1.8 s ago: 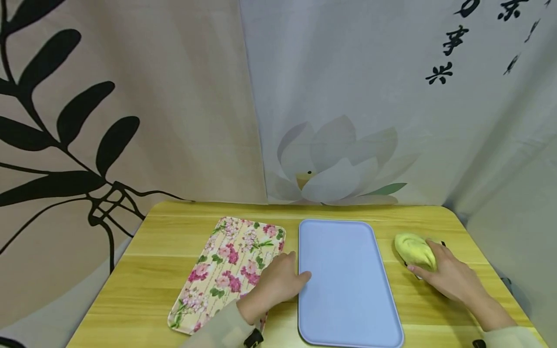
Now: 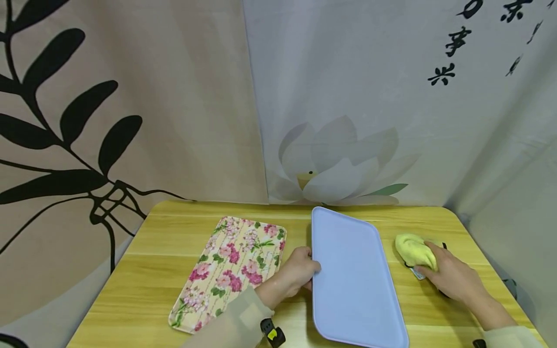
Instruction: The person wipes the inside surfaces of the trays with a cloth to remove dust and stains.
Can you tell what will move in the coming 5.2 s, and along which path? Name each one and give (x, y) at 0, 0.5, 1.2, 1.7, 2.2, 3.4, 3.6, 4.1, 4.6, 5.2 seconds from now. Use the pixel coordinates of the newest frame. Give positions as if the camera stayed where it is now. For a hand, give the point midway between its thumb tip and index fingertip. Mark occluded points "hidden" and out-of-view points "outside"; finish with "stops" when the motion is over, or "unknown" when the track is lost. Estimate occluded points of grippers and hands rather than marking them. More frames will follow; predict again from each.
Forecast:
light blue plastic tray: (352, 276) (356, 265) (353, 264) (356, 265) (355, 266) (355, 264) (354, 264) (353, 263) (350, 261) (349, 260)
yellow cleaning cloth: (417, 252) (423, 251) (428, 219) (397, 213) (384, 213) (334, 209) (327, 213) (331, 220) (352, 222) (350, 232)
right hand: (415, 254) (425, 252) (429, 219) (407, 216) (391, 216) (336, 211) (331, 215) (338, 223) (357, 225) (351, 232)

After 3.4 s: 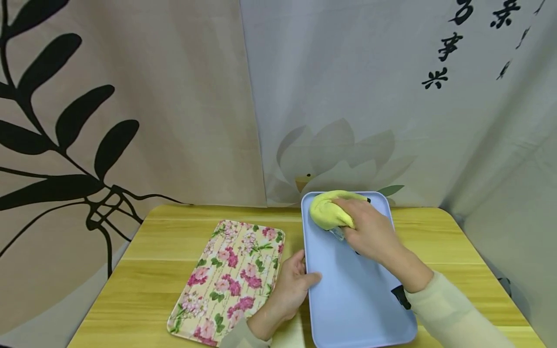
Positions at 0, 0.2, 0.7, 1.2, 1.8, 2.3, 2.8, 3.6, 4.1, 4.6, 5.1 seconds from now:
yellow cleaning cloth: (332, 211) (326, 214) (329, 222) (350, 223) (349, 233) (328, 239) (327, 244) (359, 244) (358, 250) (339, 260) (337, 274)
right hand: (334, 213) (329, 217) (337, 225) (355, 226) (349, 233) (330, 241) (335, 245) (365, 245) (357, 249) (340, 263) (347, 277)

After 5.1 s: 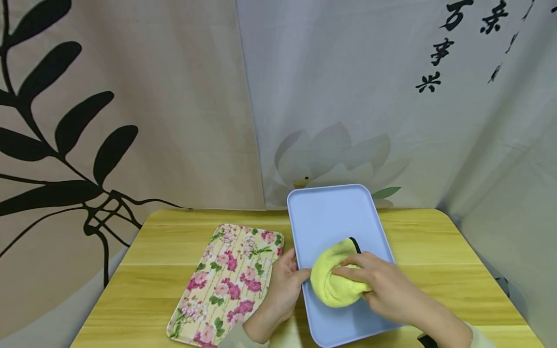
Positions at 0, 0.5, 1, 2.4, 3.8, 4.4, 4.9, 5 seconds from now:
yellow cleaning cloth: (336, 276) (363, 274) (347, 285) (376, 301) (343, 281) (330, 255) (320, 235) (320, 231)
right hand: (346, 278) (371, 276) (356, 289) (385, 304) (338, 287) (326, 262) (318, 241) (317, 236)

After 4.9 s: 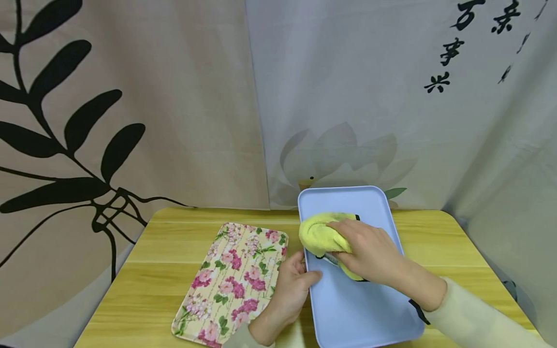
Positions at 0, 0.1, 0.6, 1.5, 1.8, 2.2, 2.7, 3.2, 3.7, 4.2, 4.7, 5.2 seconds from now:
light blue plastic tray: (354, 263) (355, 264) (355, 264) (352, 261) (350, 260) (347, 258) (349, 258) (349, 258) (350, 259) (349, 259) (347, 257) (345, 255)
yellow cleaning cloth: (326, 236) (325, 231) (329, 211) (345, 238) (343, 260) (350, 293) (349, 278) (346, 239) (351, 208) (360, 202) (365, 213) (369, 234)
right hand: (323, 242) (322, 237) (329, 213) (341, 247) (341, 270) (349, 305) (348, 284) (343, 243) (350, 214) (358, 201) (362, 214) (364, 234)

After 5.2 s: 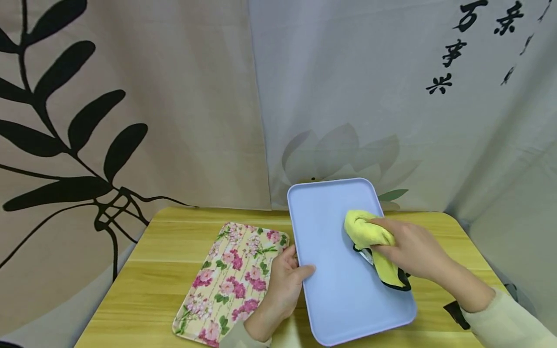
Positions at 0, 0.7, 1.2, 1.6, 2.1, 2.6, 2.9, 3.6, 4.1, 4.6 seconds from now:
light blue plastic tray: (346, 256) (343, 256) (335, 254) (325, 250) (324, 255) (334, 268) (336, 273) (338, 275) (342, 280) (343, 284)
yellow cleaning cloth: (370, 235) (376, 258) (383, 282) (394, 289) (418, 278) (433, 266) (439, 262) (443, 258) (443, 258) (440, 262)
left hand: (309, 255) (308, 255) (302, 251) (292, 246) (290, 248) (298, 256) (301, 262) (303, 265) (306, 269) (307, 272)
right hand: (365, 235) (370, 258) (376, 283) (389, 289) (410, 274) (427, 262) (431, 257) stops

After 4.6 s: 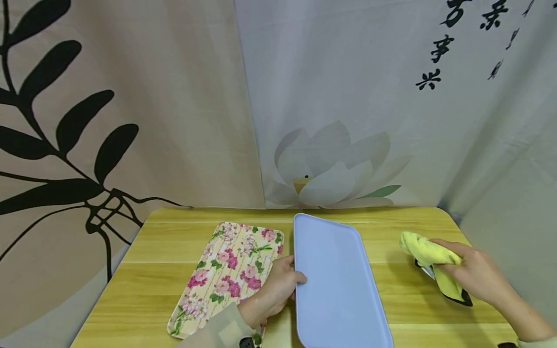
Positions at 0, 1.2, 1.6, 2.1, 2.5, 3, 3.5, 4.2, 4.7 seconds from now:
left hand: (301, 269) (293, 288) (290, 289) (286, 289) (279, 259) (230, 237) (208, 247) (200, 268) (195, 267)

